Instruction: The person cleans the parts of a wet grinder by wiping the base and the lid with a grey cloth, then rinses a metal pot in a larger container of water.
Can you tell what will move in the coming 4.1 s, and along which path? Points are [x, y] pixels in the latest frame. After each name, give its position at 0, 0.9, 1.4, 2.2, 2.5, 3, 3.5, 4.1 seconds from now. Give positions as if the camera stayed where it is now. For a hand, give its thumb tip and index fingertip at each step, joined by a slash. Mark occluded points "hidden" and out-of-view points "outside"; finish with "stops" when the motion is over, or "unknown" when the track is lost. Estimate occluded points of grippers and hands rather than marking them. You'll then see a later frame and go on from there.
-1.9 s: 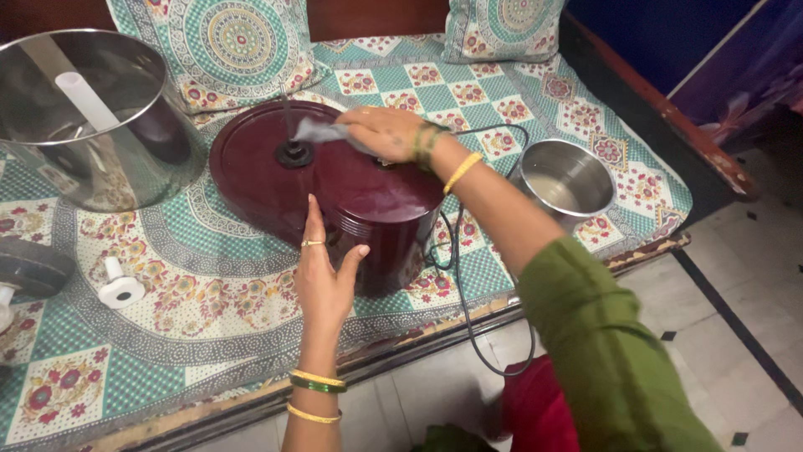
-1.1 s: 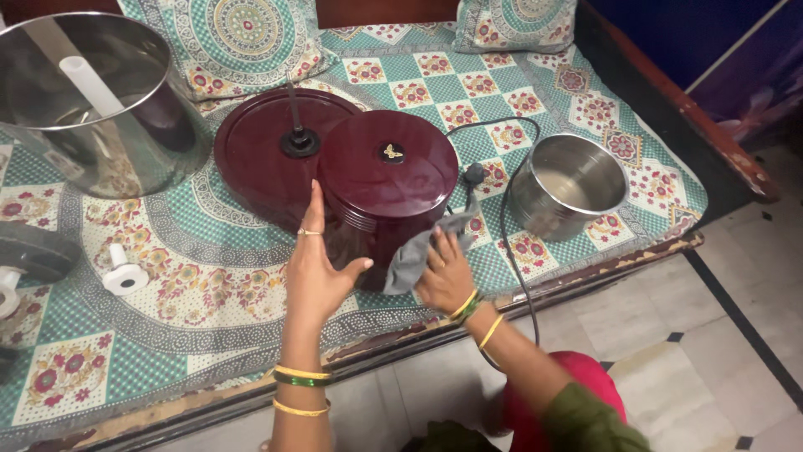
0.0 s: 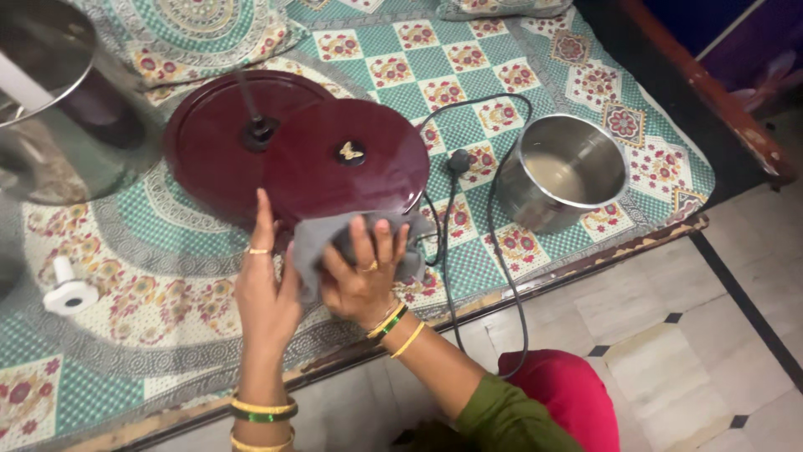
grey cloth: [345, 242] [401, 172] [393, 235] [377, 209] [383, 160] [372, 225] [409, 198] [399, 214]
left hand: [295, 245]/[258, 193] [338, 222]/[260, 176] [330, 218]/[265, 180] [353, 142]/[323, 82] [350, 133]/[326, 95] [349, 130]/[325, 92] [356, 136]/[324, 89] [358, 133]/[335, 97]
right hand: [328, 265]/[331, 238] [413, 156]/[404, 148] [388, 238]/[383, 221] [372, 191]/[405, 156] [347, 107]/[357, 84] [369, 189]/[408, 142] [383, 115]/[362, 111] [387, 120]/[369, 115]

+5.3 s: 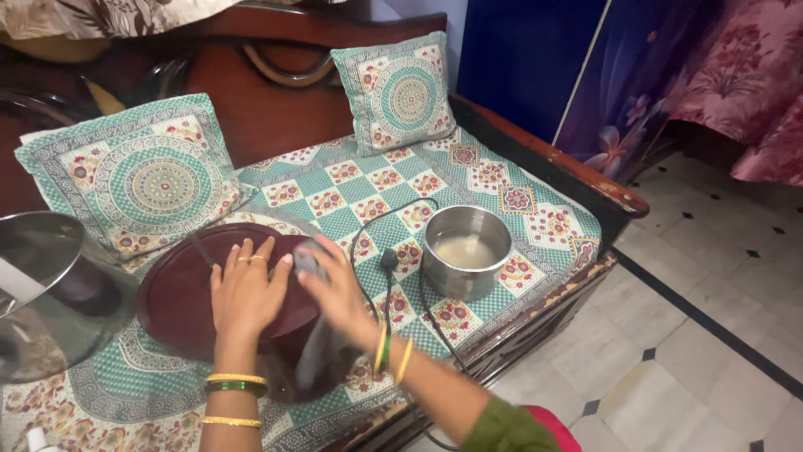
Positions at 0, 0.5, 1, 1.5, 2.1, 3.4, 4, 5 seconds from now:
grey cloth: [319, 314] [324, 292] [321, 273] [305, 306] [337, 268] [302, 280] [301, 276] [317, 256]
left hand: [287, 260]/[267, 240] [288, 259]/[268, 238] [285, 253]/[254, 225] [161, 315]/[172, 271] [284, 354]/[236, 317] [306, 353]/[228, 328] [308, 356]/[224, 321] [305, 354]/[220, 328]
right hand: [303, 278]/[302, 252] [313, 283]/[319, 247] [287, 249]/[282, 232] [262, 360]/[233, 338] [283, 235]/[299, 241] [216, 274]/[220, 271] [218, 275]/[216, 260] [240, 238]/[248, 219]

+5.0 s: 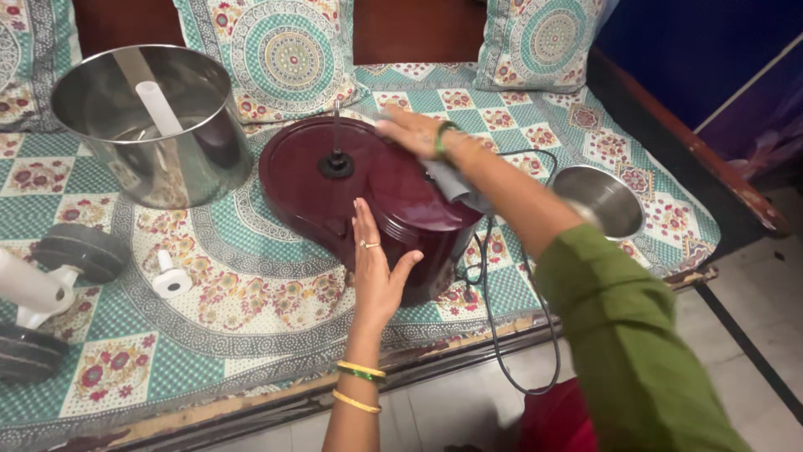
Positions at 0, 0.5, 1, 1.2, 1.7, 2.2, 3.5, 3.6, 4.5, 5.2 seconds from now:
grey cloth: [439, 169] [400, 206] [473, 174] [421, 168] [438, 199] [424, 288] [434, 291] [435, 288] [424, 239] [462, 251]
left hand: [422, 253]/[358, 202] [416, 257]/[376, 221] [425, 250]/[361, 199] [425, 250]/[362, 197] [421, 269]/[366, 202] [395, 238]/[369, 194] [381, 234]/[364, 193] [383, 233]/[364, 191] [381, 223]/[358, 183] [442, 158]/[408, 130]
right hand: [380, 126]/[383, 111] [334, 228]/[320, 197] [431, 139]/[429, 130] [362, 143]/[365, 136] [410, 252]/[387, 223] [382, 318]/[362, 306] [421, 308]/[394, 299] [423, 305]/[394, 292] [402, 251]/[398, 223] [438, 254]/[475, 229]

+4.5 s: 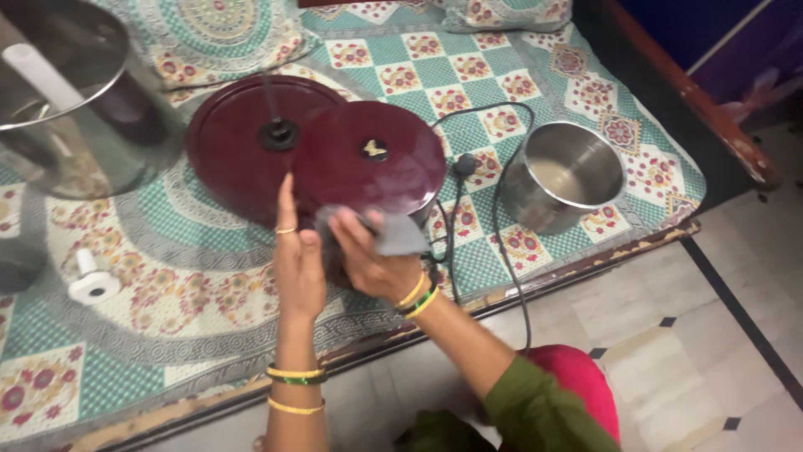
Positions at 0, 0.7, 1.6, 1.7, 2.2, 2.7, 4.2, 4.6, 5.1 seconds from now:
grey cloth: [374, 235] [418, 245] [419, 179] [411, 171] [430, 228] [430, 227] [426, 241] [416, 257] [411, 280]
left hand: [308, 230]/[284, 177] [386, 138]/[345, 103] [383, 139]/[345, 105] [385, 139]/[346, 104] [385, 140]/[346, 104] [386, 140]/[348, 104] [384, 144]/[345, 110] [384, 143]/[346, 110] [379, 143]/[339, 108]
right hand: [351, 247]/[338, 221] [390, 253]/[433, 217] [413, 118]/[385, 105] [409, 118]/[381, 113] [424, 224]/[435, 185] [435, 226]/[447, 184] [431, 193]/[435, 196] [409, 245]/[420, 238] [404, 259]/[412, 256]

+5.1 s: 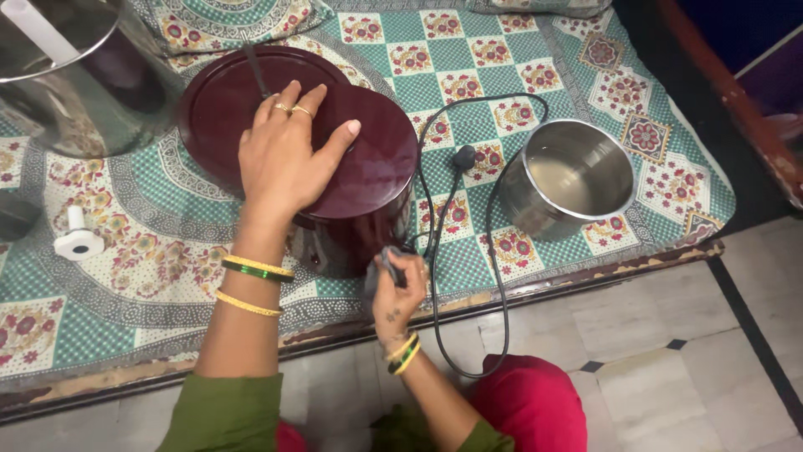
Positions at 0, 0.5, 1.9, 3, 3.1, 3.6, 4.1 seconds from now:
grey cloth: [383, 274] [381, 272] [381, 209] [389, 243] [386, 264] [377, 261] [376, 253]
right hand: [378, 251]/[386, 250] [387, 249]/[387, 243] [371, 210]/[379, 197] [380, 237]/[384, 230] [358, 258]/[354, 254] stops

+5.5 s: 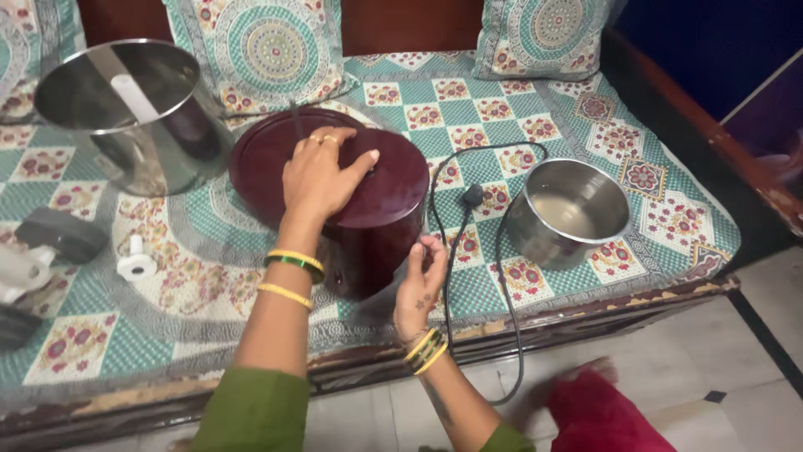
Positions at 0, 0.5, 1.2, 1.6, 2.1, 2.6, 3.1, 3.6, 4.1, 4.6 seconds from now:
grey cloth: [418, 266] [397, 289] [405, 228] [411, 244] [421, 246] [386, 261] [418, 257] [421, 258] [427, 256] [423, 264]
right hand: [417, 247]/[421, 238] [417, 245]/[423, 231] [416, 220]/[432, 188] [417, 236]/[434, 205] [395, 236]/[435, 204] [329, 271]/[334, 236] [429, 216]/[415, 210] [406, 252]/[418, 254] [431, 163]/[402, 161] [432, 220]/[413, 206]

